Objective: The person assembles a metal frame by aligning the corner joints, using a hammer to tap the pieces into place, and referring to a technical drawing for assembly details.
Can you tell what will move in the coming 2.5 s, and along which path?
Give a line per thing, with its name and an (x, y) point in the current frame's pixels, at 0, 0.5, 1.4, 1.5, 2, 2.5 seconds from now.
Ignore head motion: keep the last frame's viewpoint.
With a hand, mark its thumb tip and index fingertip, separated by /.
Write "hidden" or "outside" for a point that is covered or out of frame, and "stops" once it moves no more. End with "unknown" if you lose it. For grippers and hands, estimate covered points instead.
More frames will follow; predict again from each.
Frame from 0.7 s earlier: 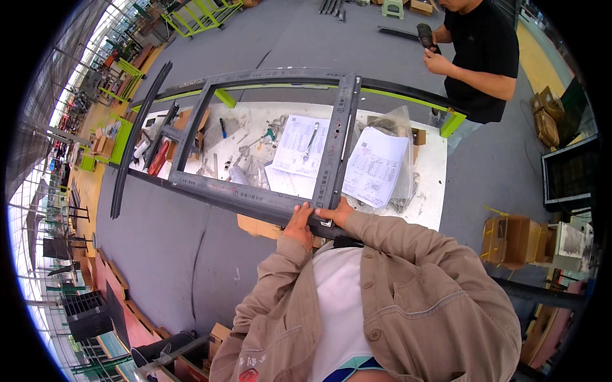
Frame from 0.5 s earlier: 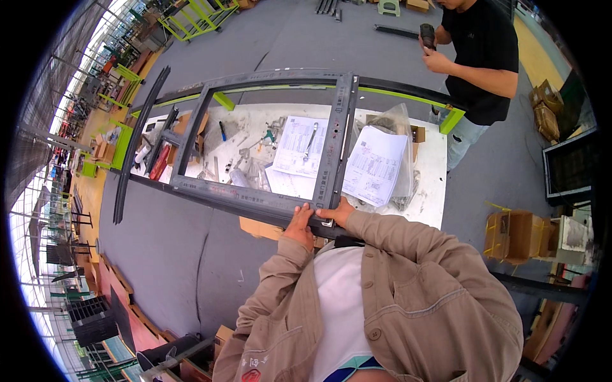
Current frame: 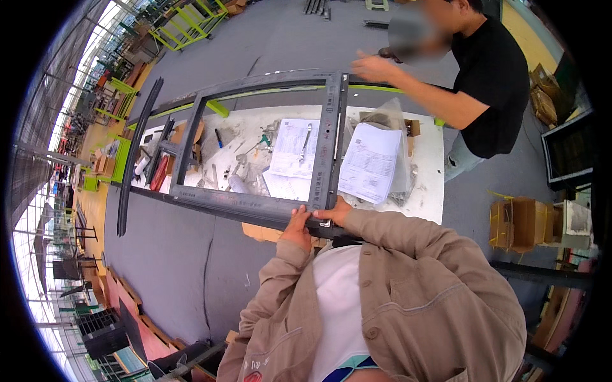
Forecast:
dark gray rectangular metal frame: (258, 143) (260, 146) (256, 156) (251, 155) stops
left hand: (305, 231)/(309, 212) (303, 231)/(308, 212) (313, 225)/(318, 207) (314, 227)/(318, 207) (316, 227)/(320, 208) (306, 209)/(315, 203)
right hand: (315, 214)/(328, 200) (314, 213)/(325, 199) (324, 209)/(330, 198) (325, 207)/(328, 196) (327, 207)/(333, 195) (338, 205)/(342, 191)

